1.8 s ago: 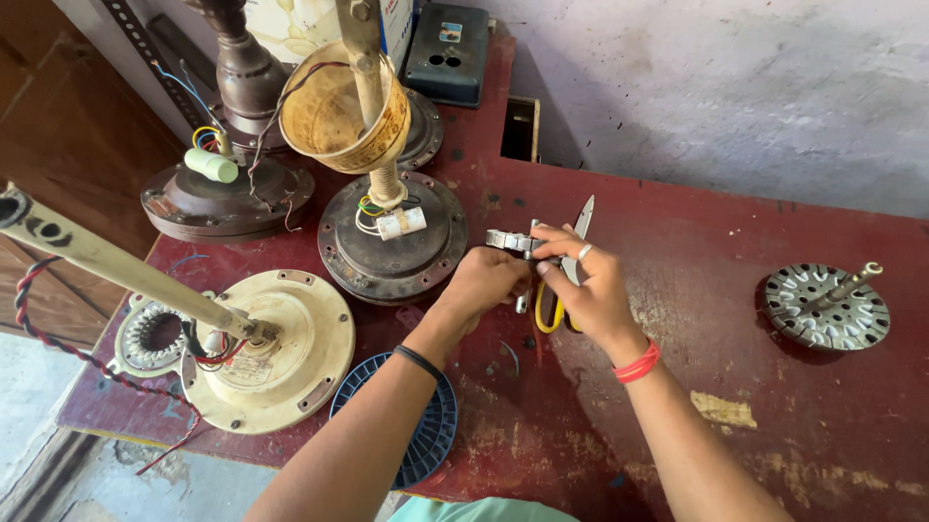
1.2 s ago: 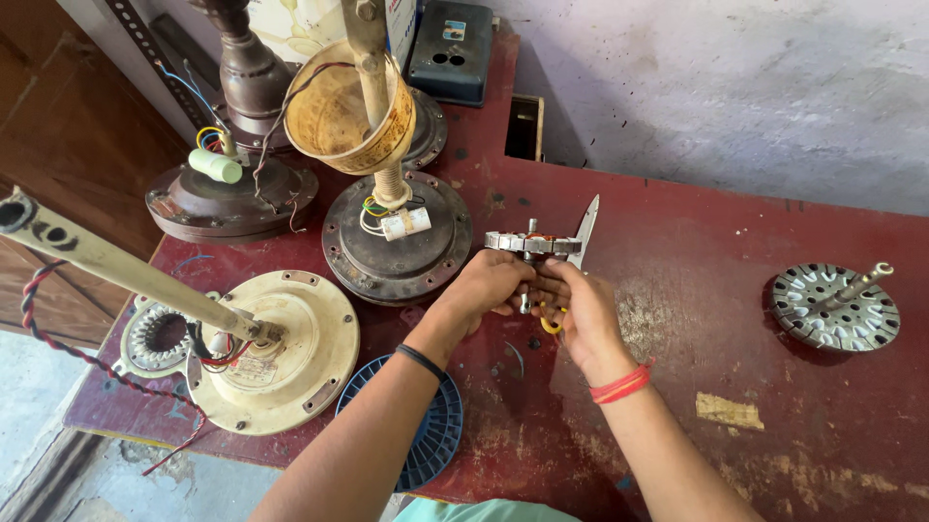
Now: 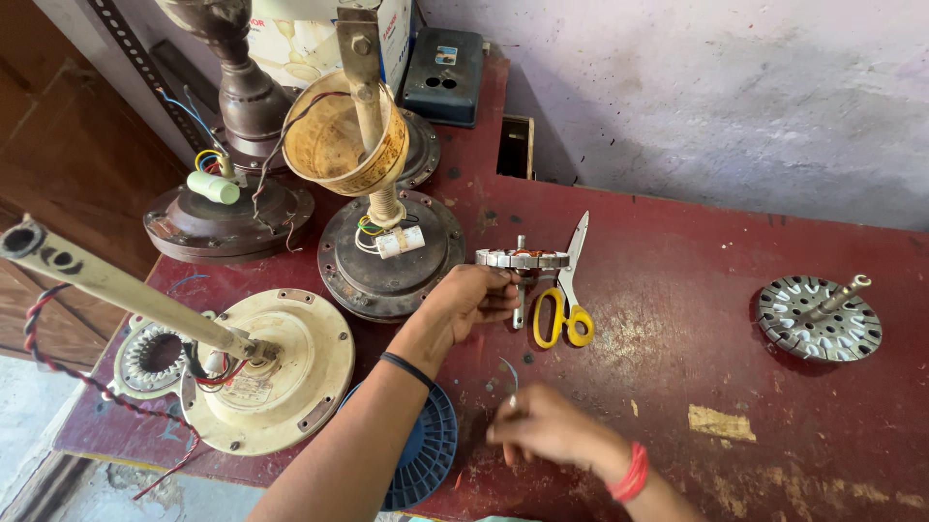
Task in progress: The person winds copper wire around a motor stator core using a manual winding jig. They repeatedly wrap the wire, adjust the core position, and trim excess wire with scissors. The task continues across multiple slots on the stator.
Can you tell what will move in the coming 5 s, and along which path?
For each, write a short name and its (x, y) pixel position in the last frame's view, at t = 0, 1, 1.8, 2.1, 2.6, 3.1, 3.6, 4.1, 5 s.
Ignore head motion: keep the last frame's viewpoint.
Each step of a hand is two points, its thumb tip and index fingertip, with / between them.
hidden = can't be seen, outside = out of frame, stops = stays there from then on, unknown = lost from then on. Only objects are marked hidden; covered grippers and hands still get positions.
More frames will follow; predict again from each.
blue ribbed plastic spool: (418, 444) (418, 444) (418, 444) (418, 444) (418, 444) (418, 444) (418, 444) (418, 444) (397, 428)
thin copper wire: (509, 370) (515, 348) (524, 355) (532, 287) (543, 272) (529, 287) (517, 301) (529, 377) (530, 347)
left hand: (504, 274)/(515, 280) (519, 316)/(508, 317) (502, 279)/(528, 246) (505, 276)/(527, 241) (511, 265)/(521, 229) (495, 264)/(511, 238) (491, 262)/(510, 239) (490, 256)/(506, 238) (454, 480)/(437, 360)
right hand: (497, 429)/(496, 438) (521, 283)/(514, 290) (531, 267)/(525, 267) (539, 252)/(532, 257) (561, 283)/(558, 291) (550, 307)/(533, 311) (522, 283)/(517, 290) (544, 424)/(536, 433) (457, 468)/(450, 468)

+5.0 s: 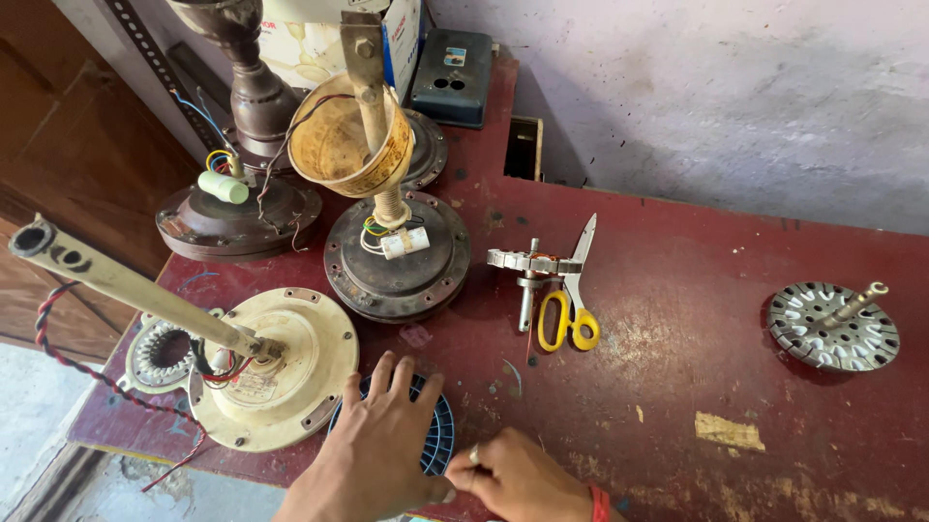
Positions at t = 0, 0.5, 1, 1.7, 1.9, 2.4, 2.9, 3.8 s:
blue ribbed plastic spool: (395, 432) (389, 427) (389, 424) (398, 420) (398, 426) (396, 418) (403, 399) (384, 388)
thin copper wire: (528, 355) (516, 375) (504, 383) hidden hidden hidden hidden (508, 313)
left hand: (444, 491)/(431, 368) (427, 488)/(403, 356) (429, 477)/(382, 346) (446, 480)/(450, 356) (428, 496)/(449, 383) (415, 505)/(457, 364) (442, 465)/(433, 333) (411, 476)/(463, 385)
right hand: (451, 476)/(445, 476) (550, 398)/(553, 388) (436, 476)/(440, 464) (460, 422)/(467, 424) (461, 426)/(466, 421) (459, 414)/(462, 409) (462, 385)/(455, 375) (457, 397)/(455, 395)

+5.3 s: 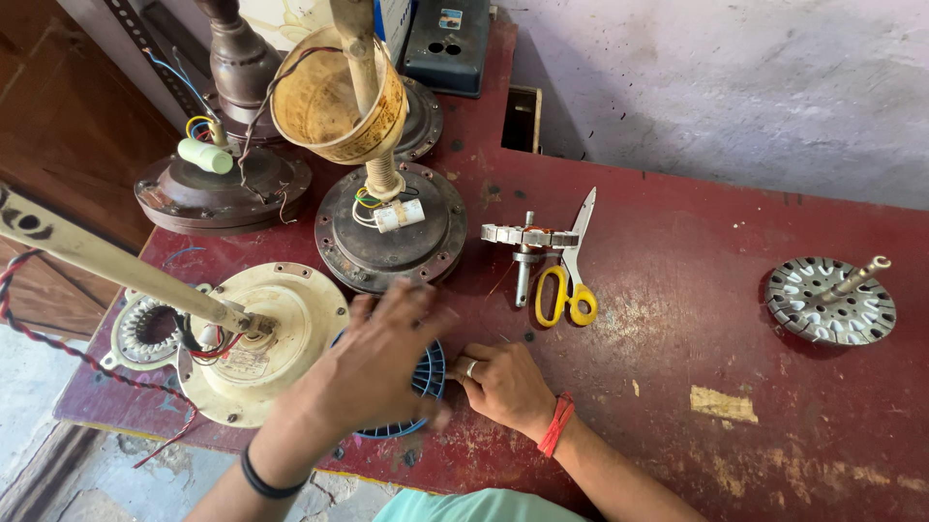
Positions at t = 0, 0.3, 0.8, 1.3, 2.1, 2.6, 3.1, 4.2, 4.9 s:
blue ribbed plastic spool: (389, 377) (389, 376) (394, 386) (390, 394) (397, 396) (388, 399) (405, 389) stops
thin copper wire: (501, 278) (496, 279) (499, 275) (509, 270) (508, 274) (499, 291) (476, 304) (459, 305) (488, 320)
left hand: (434, 426)/(449, 323) (422, 449)/(466, 350) (443, 429)/(427, 317) (415, 466)/(461, 366) (441, 452)/(438, 319) (431, 451)/(446, 359) (505, 205)/(522, 194) (502, 213)/(520, 206) (506, 226)/(526, 214)
right hand: (454, 374)/(455, 376) (458, 378)/(460, 377) (464, 374)/(463, 372) (472, 380)/(470, 376) (469, 382)/(466, 378) (454, 385)/(451, 377) (494, 323)/(494, 319) (489, 243)/(480, 246) (536, 249)/(526, 251)

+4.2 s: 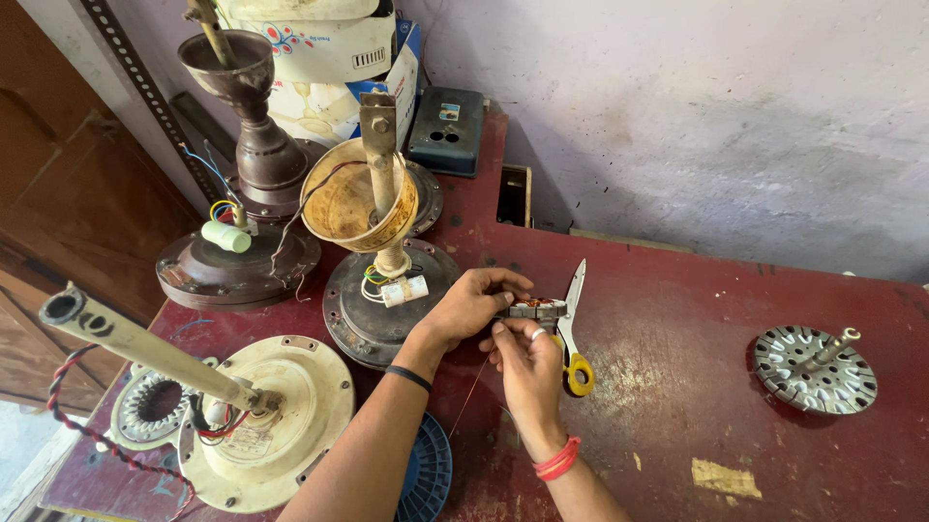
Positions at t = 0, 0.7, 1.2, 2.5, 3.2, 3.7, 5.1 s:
thin copper wire: (472, 389) (500, 403) (507, 427) (508, 412) (524, 387) (521, 416) (520, 433)
left hand: (509, 297)/(526, 290) (513, 310)/(531, 297) (516, 331)/(529, 301) (516, 322)/(533, 297) (517, 317)/(529, 295) stops
right hand: (499, 327)/(490, 330) (543, 332)/(534, 334) (543, 359)/(539, 366) (532, 324)/(522, 326) (534, 427)/(525, 432) (526, 328)/(518, 327) (520, 401)/(515, 406)

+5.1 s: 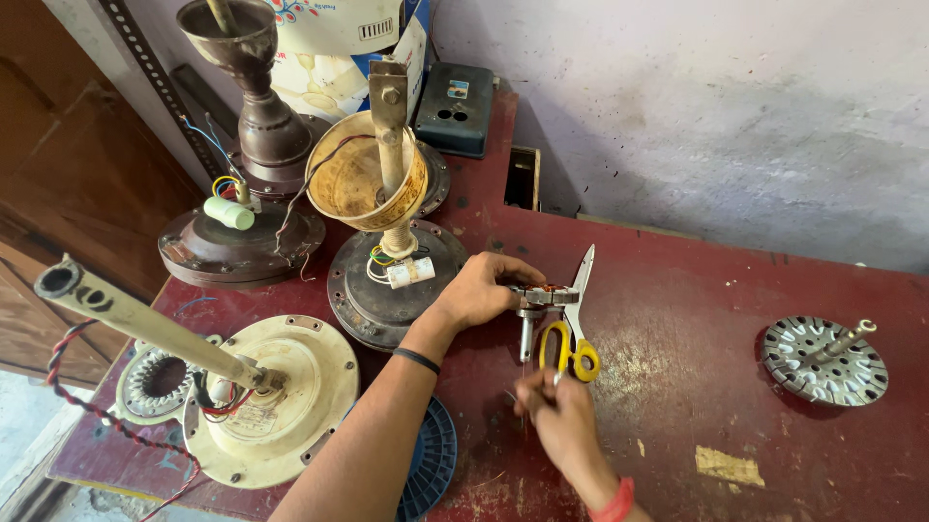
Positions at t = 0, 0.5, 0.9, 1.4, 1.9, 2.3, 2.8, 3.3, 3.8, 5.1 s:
thin copper wire: (524, 423) (502, 422) (506, 383) (512, 407) (531, 457) (521, 438) (527, 438) (530, 401) (526, 427) (514, 410)
left hand: (522, 303)/(539, 279) (512, 295)/(537, 277) (511, 292)/(539, 275) (520, 296)/(540, 274) (525, 312)/(540, 284) (528, 306)/(540, 287) (527, 308)/(543, 286) (527, 309)/(542, 284) (522, 315)/(539, 289) (482, 446)/(472, 335)
right hand: (525, 391)/(519, 396) (520, 401)/(514, 386) (514, 329)/(511, 327) (546, 307)/(539, 301) (553, 387)/(540, 389) (553, 313)/(539, 320) (541, 321)/(535, 328) (535, 445)/(533, 459) (514, 371)/(511, 385) (471, 508)/(482, 504)

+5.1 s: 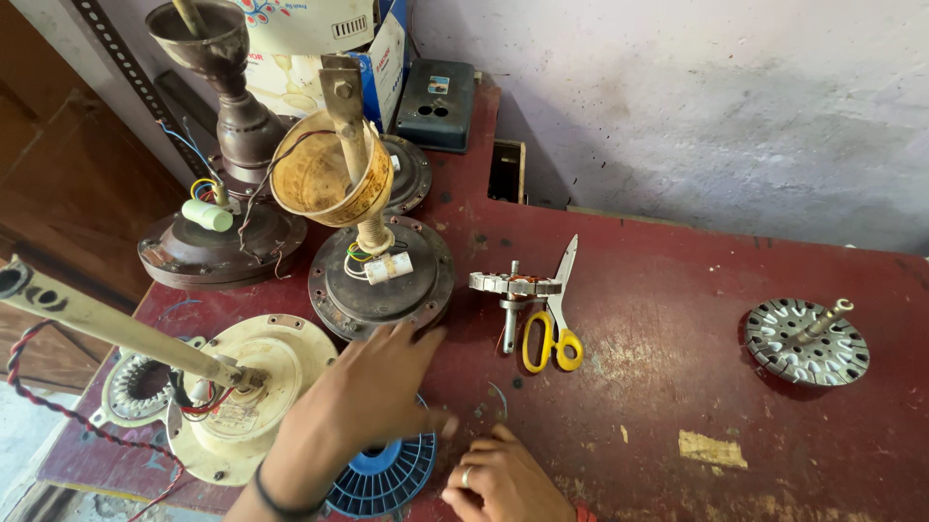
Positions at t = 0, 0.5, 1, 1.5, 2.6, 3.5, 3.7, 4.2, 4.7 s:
blue ribbed plastic spool: (374, 455) (378, 441) (395, 463) (404, 467) (400, 451) (395, 453) (398, 451) (406, 447) (406, 447)
thin copper wire: (491, 399) (468, 411) hidden hidden (486, 362) (487, 352) (485, 347) (470, 364) (466, 366)
left hand: (449, 433)/(440, 324) (427, 462)/(375, 363) outside/(471, 427) outside/(414, 395) (429, 497)/(414, 392) (422, 497)/(459, 407) (450, 491)/(462, 398) (492, 230)/(501, 205) (488, 262)/(502, 254)
right hand: (448, 496)/(459, 492) (461, 435)/(469, 436) (463, 452)/(464, 443) (465, 455)/(464, 445) (457, 454)/(463, 451) (451, 471)/(452, 464) (455, 466)/(451, 450) (466, 450)/(468, 422) (498, 330)/(497, 325)

